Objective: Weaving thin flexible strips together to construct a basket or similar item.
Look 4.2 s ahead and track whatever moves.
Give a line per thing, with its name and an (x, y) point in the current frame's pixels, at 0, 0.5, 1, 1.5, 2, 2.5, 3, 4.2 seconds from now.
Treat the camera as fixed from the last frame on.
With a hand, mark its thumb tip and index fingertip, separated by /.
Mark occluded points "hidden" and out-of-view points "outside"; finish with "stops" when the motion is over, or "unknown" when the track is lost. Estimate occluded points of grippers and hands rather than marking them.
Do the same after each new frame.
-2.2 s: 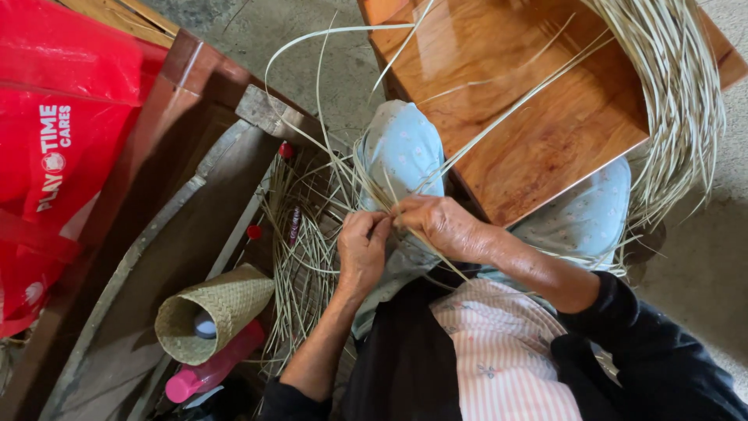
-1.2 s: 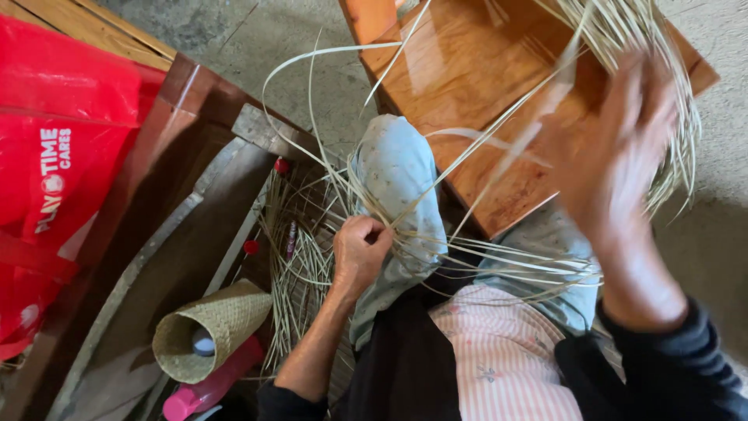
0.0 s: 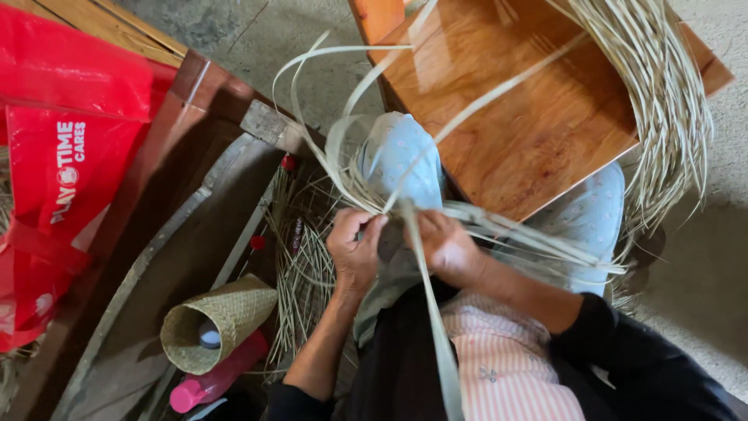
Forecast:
partly woven bunch of pale strips: (390, 210) (371, 208) (387, 212) (393, 221) (387, 193) (380, 192) (388, 199) (380, 196)
left hand: (384, 216)/(376, 221) (380, 212)/(377, 220) (385, 211)/(380, 229) (389, 217)/(386, 231) (387, 193)/(382, 192) (389, 193)/(387, 199) (391, 199)/(389, 201) (397, 199)/(386, 200)
right hand: (407, 239)/(408, 239) (386, 203)/(394, 207) (408, 216)/(412, 222) (399, 249)/(402, 256) (411, 208)/(415, 208) (389, 183)/(399, 188) (402, 237)/(407, 242) (387, 188)/(390, 172)

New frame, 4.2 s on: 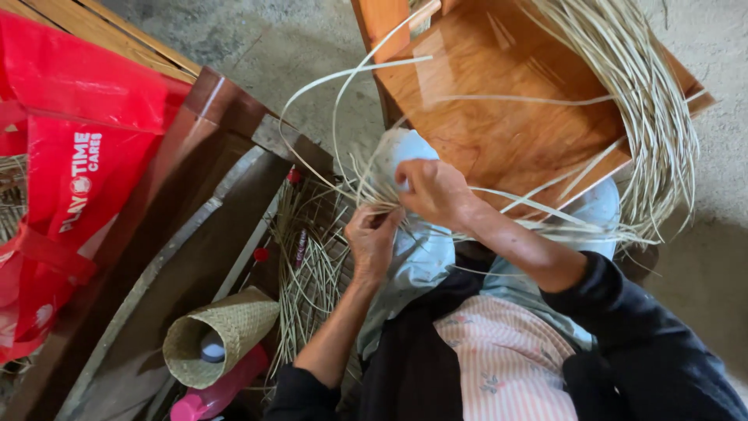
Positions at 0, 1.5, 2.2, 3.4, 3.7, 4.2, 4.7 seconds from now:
right hand: (394, 197)/(396, 182) (399, 203)/(399, 199) (364, 280)/(359, 261) (413, 229)/(404, 220) (413, 227)/(404, 218) stops

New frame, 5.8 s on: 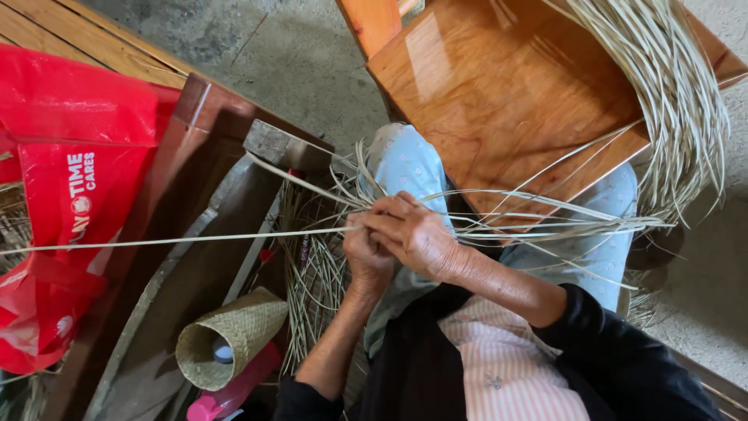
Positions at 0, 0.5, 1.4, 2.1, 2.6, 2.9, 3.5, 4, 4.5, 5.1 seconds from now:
partly woven bunch of pale strips: (382, 213) (386, 212) (399, 216) (402, 217) (404, 219) (404, 218) (404, 218) (405, 220) (397, 219) (390, 214)
right hand: (371, 234)/(364, 222) (385, 227)/(382, 225) (410, 227)/(410, 221) (410, 227)/(416, 226) (417, 227)/(414, 224) (411, 230)/(413, 226) (415, 231)/(414, 226) (415, 232)/(411, 227) (407, 229)/(396, 226) (385, 222)/(383, 220)

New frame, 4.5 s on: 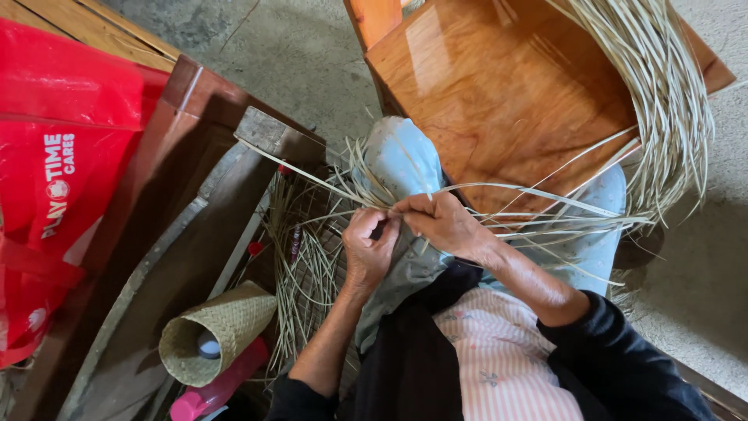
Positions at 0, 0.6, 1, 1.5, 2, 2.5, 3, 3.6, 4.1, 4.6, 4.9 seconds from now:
partly woven bunch of pale strips: (395, 212) (388, 206) (392, 210) (400, 209) (401, 211) (389, 202) (373, 197) (397, 218) (406, 213) (403, 201) (398, 204)
left hand: (398, 216)/(392, 219) (388, 212)/(386, 219) (392, 209)/(393, 210) (396, 211)/(392, 208) (398, 212)/(392, 206) (397, 213)/(389, 212) (393, 215)/(391, 213) (401, 216)/(393, 214) (403, 220)/(394, 217) (385, 200)/(387, 205) (393, 205)/(393, 206)
right hand: (404, 222)/(394, 219) (383, 214)/(382, 212) (393, 237)/(396, 234) (409, 221)/(419, 218) (410, 223)/(419, 222) (388, 225)/(399, 237) (365, 205)/(383, 206) (400, 245)/(406, 241) (423, 224)/(425, 216) (416, 209)/(418, 205) (402, 216)/(416, 214)

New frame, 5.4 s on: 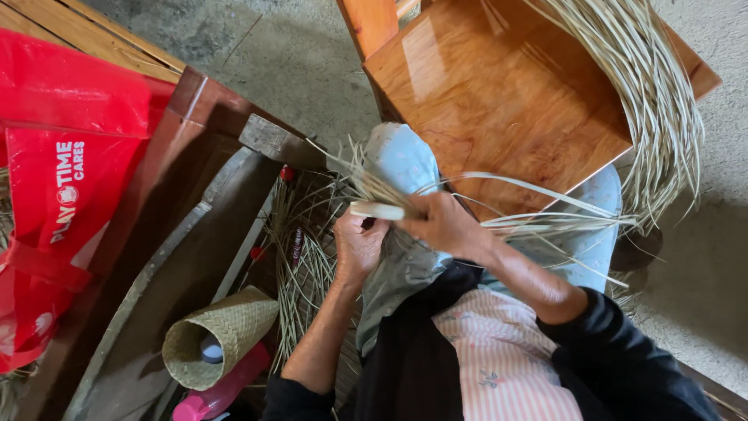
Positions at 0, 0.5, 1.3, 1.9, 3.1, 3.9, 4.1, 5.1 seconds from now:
partly woven bunch of pale strips: (393, 207) (384, 199) (383, 208) (392, 223) (401, 228) (410, 219) (407, 242) (398, 216)
left hand: (394, 213)/(391, 208) (393, 206)/(395, 203) (396, 210)/(393, 209) (397, 209)/(389, 212) (401, 209)/(394, 211) (407, 267)/(401, 271) (368, 176)/(383, 164) (395, 202)/(379, 208)
right hand: (403, 226)/(416, 225) (388, 208)/(393, 204) (399, 206)/(405, 212) (400, 251)/(400, 254) (412, 252)/(404, 226) (432, 241)/(420, 234) (428, 266)/(417, 259) (430, 244)/(417, 225)

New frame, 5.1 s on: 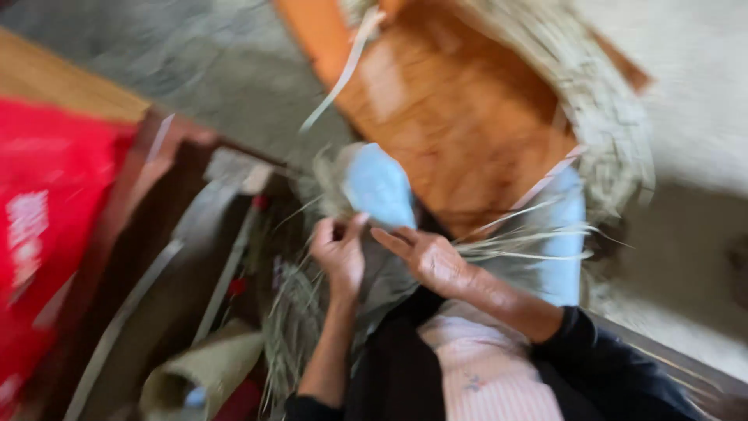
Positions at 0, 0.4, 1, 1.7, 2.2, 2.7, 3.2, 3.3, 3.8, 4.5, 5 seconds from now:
partly woven bunch of pale strips: (367, 232) (352, 223) (356, 223) (356, 223) (356, 223) (356, 223) (356, 223) (356, 223) (356, 223) (350, 219) (357, 220)
single long pale strip: hidden hidden hidden (570, 106) (389, 235) (323, 212) (311, 217) (317, 213) (348, 227) (374, 198) (380, 189)
left hand: (365, 218)/(349, 225) (362, 220)/(346, 232) (297, 244)/(315, 253) (351, 255)/(363, 260) (401, 250)/(412, 249) (236, 179)/(238, 176) (221, 173)/(224, 180) (221, 174)/(224, 183) (261, 195)/(235, 193) (329, 226)/(330, 229) (350, 224)/(346, 222)
right hand: (402, 256)/(387, 238) (577, 240)/(581, 242) (559, 81)/(569, 81) (540, 71)/(542, 70) (410, 297)/(407, 296) (494, 279)/(487, 280) (582, 312)/(595, 315) (591, 304)/(580, 309) (454, 217)/(451, 203) (461, 131)/(470, 143) (386, 257)/(366, 243)

